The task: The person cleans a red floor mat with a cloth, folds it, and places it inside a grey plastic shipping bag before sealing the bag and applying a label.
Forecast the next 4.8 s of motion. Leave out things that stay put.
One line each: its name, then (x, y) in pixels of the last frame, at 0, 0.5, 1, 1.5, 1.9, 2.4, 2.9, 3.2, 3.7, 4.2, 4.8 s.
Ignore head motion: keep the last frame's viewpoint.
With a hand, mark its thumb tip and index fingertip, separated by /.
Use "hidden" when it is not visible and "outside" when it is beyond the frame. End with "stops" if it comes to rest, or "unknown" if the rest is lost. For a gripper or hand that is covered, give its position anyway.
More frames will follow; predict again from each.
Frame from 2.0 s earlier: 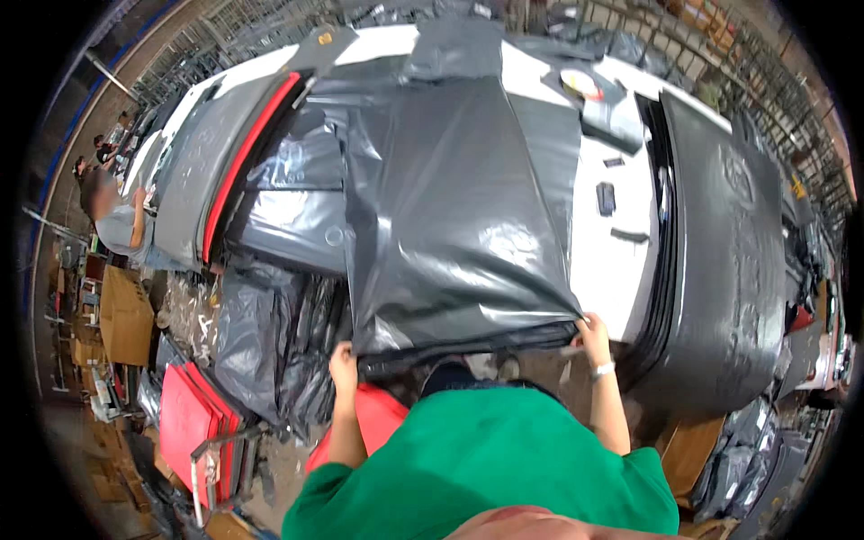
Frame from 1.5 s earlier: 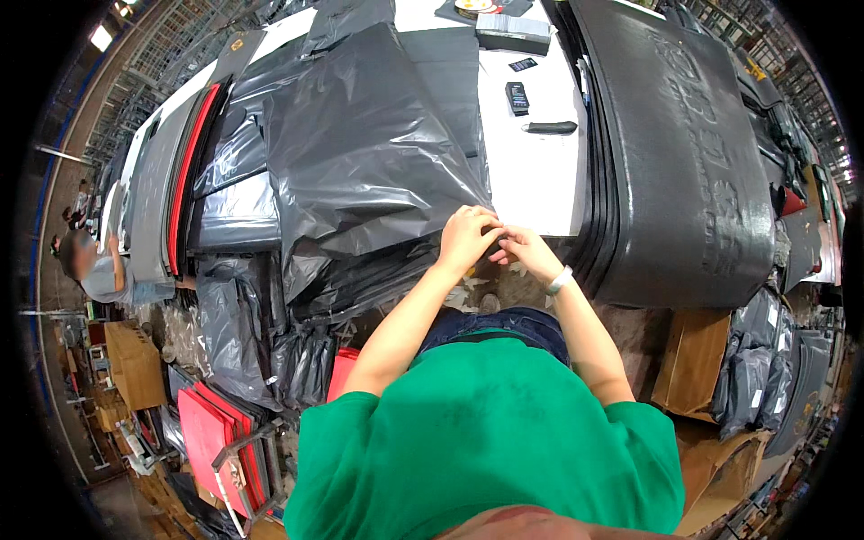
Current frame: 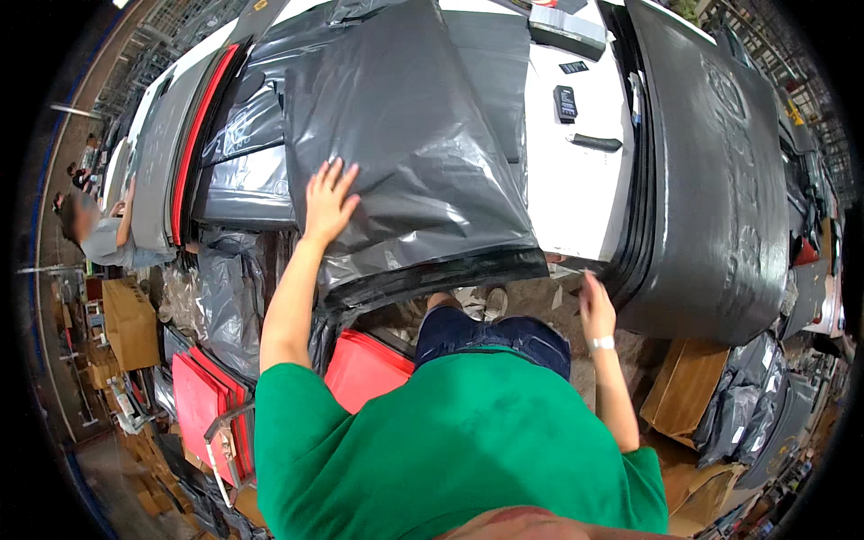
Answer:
grey plastic shipping bag with a mat inside: (405, 155) (371, 113) (375, 119) (388, 118) (396, 117) (381, 115) (408, 113) (398, 119) (384, 99) stops
white shipping label: (591, 173) (591, 173) (591, 173) (591, 173) (591, 173) (591, 173) (591, 173) (595, 184) (519, 114) (449, 92) (444, 54)
left hand: (353, 196)/(354, 168) (357, 226)/(374, 212) (332, 256)/(335, 235) (339, 247)/(348, 225) (321, 238)/(334, 241) (383, 180)/(374, 155) (327, 187)/(331, 196) (328, 179)/(317, 188) (425, 164)/(430, 154) (421, 156)/(427, 155) (265, 258)/(268, 258)
right hand: (585, 301)/(588, 280) (505, 97)/(498, 98) (546, 87)/(536, 99) (564, 82)/(550, 97) (533, 105)/(546, 120) (474, 131)/(480, 108) (507, 124)/(506, 123) (598, 196)/(616, 198) (527, 149)/(519, 149) (467, 132)/(464, 135) (455, 89)/(454, 87)

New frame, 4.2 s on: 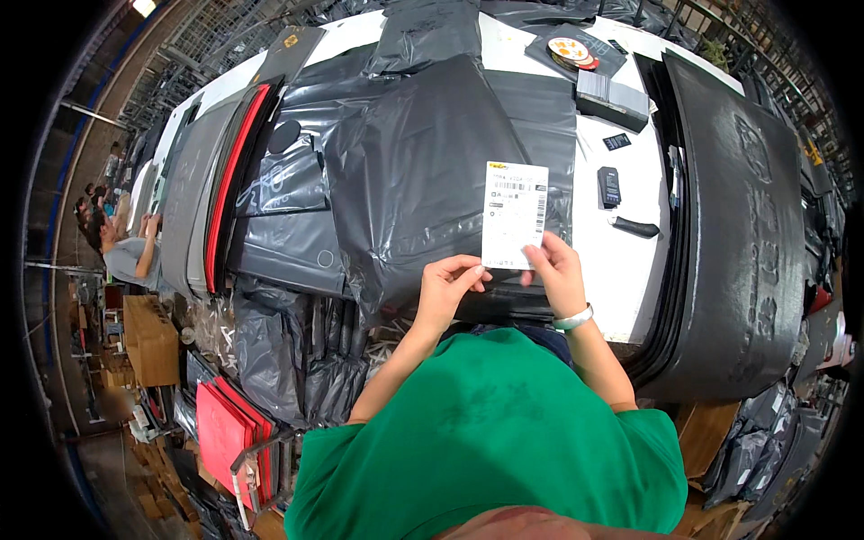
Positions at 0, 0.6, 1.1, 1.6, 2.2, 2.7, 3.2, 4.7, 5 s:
grey plastic shipping bag with a mat inside: (421, 182) (421, 182) (426, 183) (449, 179) (449, 175) (343, 15) outside hidden hidden
white shipping label: (514, 216) (503, 155) (477, 208) (487, 217) (489, 215) (394, 76) hidden hidden hidden
white label backing paper: hidden (314, 302) (302, 334) hidden hidden hidden hidden hidden hidden
red floor mat with gold lettering and black backing: (736, 229) (736, 229) (736, 229) (736, 229) (736, 229) (736, 229) (736, 229) (762, 267) (756, 243)
left hand: (479, 267)/(485, 265) (307, 322)/(309, 322) (362, 256)/(339, 241) (386, 219)/(363, 230) (368, 163)/(362, 182) (163, 61)/(148, 46) (397, 263)/(402, 229) (655, 291)/(660, 290) (689, 229)/(684, 223)
right hand: (525, 247)/(520, 247) (509, 185)/(507, 181) (464, 238)/(462, 206) (557, 266)/(573, 238) (554, 287)/(554, 280) (444, 157)/(446, 143) (412, 181)/(404, 176) (713, 347)/(713, 342) (714, 363)/(712, 358)

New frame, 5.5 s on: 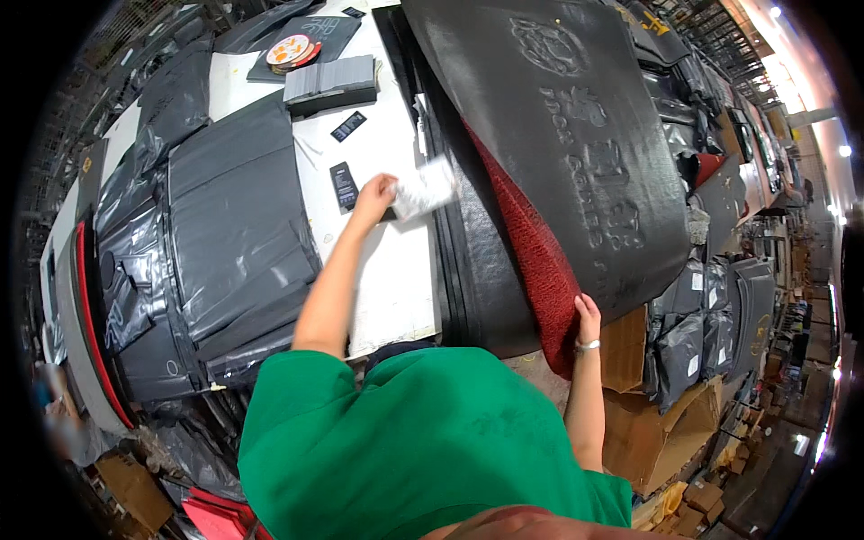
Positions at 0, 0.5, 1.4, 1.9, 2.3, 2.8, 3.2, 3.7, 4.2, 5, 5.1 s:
white shipping label: (424, 189) (403, 251) (382, 260) stops
black utility knife: (397, 210) (401, 209) (380, 236) stops
small black card: (343, 186) (343, 186) (349, 182) (330, 175) (575, 129) (581, 222) (567, 255) hidden hidden hidden hidden
red floor mat with gold lettering and black backing: (574, 169) (581, 173) (583, 173) (594, 185) (625, 217) (624, 214) (620, 253) (634, 231) (595, 200) (663, 295) (647, 243)
left hand: (394, 192)/(400, 187) (391, 221)/(390, 203) (357, 205)/(352, 186) (333, 179)/(329, 174) (550, 117)/(550, 111) (528, 312)/(540, 302) (465, 330)/(492, 325) (521, 166)/(531, 132) (540, 188)/(537, 160) (526, 363)/(543, 333) (534, 352)/(541, 326)
right hand: (576, 299)/(573, 292) (578, 298)/(576, 292) (579, 304)/(577, 299) (509, 348)/(516, 325) (540, 386)/(545, 373) (589, 382)/(596, 373) (574, 466)/(579, 450) (670, 386)/(670, 380) (565, 374)/(545, 362) (801, 320)/(797, 264) (741, 174)/(709, 140)

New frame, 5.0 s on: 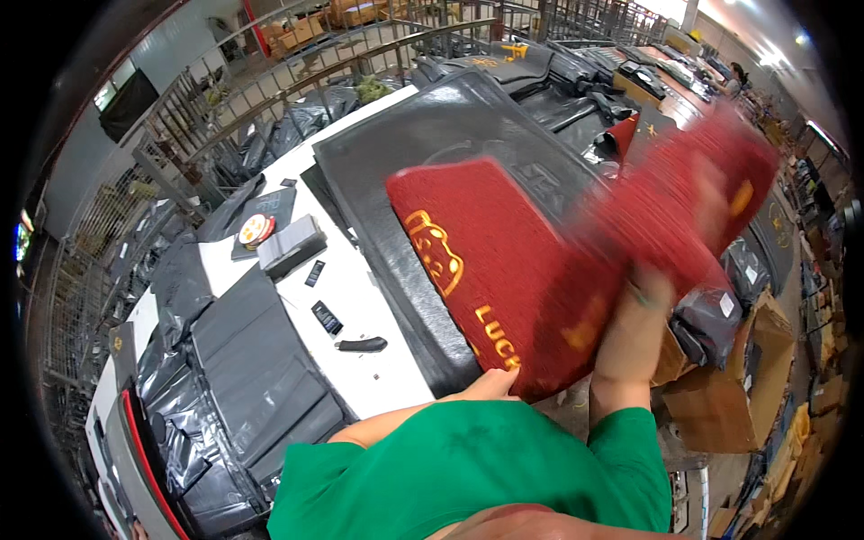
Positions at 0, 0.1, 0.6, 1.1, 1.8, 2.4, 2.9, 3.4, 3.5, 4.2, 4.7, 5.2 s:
red floor mat with gold lettering and black backing: (567, 263) (546, 236) (508, 278) (540, 289) (504, 289) (528, 363) (435, 458) (409, 438) (412, 435) (388, 448) (350, 464) (377, 452)
grey plastic shipping bag: (263, 371) (263, 371) (263, 371) (263, 371) (263, 371) (263, 371) (263, 371) (263, 371) (263, 371) (249, 415) (220, 407) (216, 442)
left hand: (522, 396)/(525, 364) (520, 382)/(521, 359) (438, 265)/(435, 248) (527, 334)/(533, 334) (439, 260)/(425, 276) (507, 429)/(494, 430) (302, 439)/(301, 427) (274, 427)/(263, 414) (274, 433)/(268, 425) (302, 467)/(305, 454) (261, 459)/(264, 439) (282, 482)/(266, 472)
right hand: (643, 153)/(606, 123) (520, 123)/(489, 127) (557, 366)/(560, 362) (611, 262)/(611, 254) (529, 301)/(552, 278) (554, 343)/(559, 322) (465, 483)/(476, 465) (448, 460)/(449, 441) (452, 456)/(456, 438) (423, 452)/(427, 430) (371, 446)/(375, 425) (391, 433)/(397, 418)

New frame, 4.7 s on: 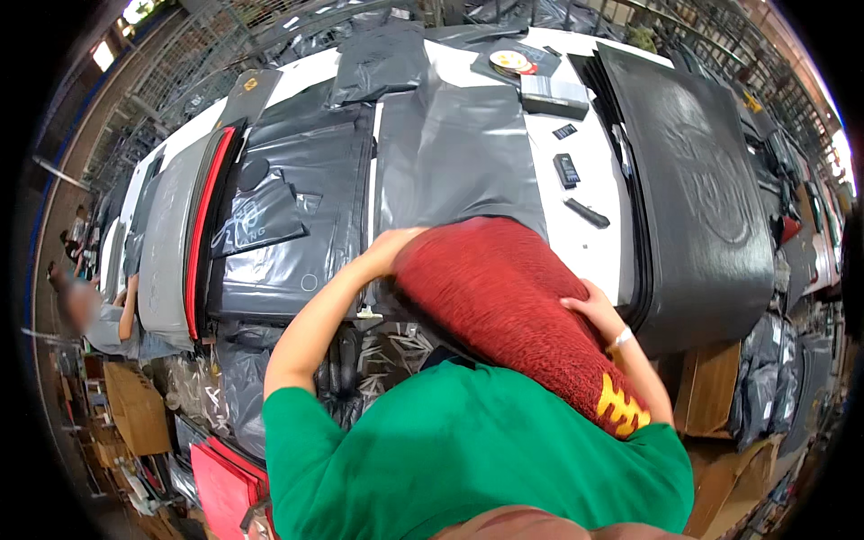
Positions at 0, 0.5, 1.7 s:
red floor mat with gold lettering and black backing: (513, 310) (540, 314) (480, 223)
grey plastic shipping bag: (459, 162) (456, 187) (433, 121)
left hand: (417, 252)/(436, 233) (457, 286)/(451, 264) (413, 228)/(426, 230)
right hand: (563, 302)/(566, 286) (578, 301)/(581, 293) (535, 195)/(560, 174)

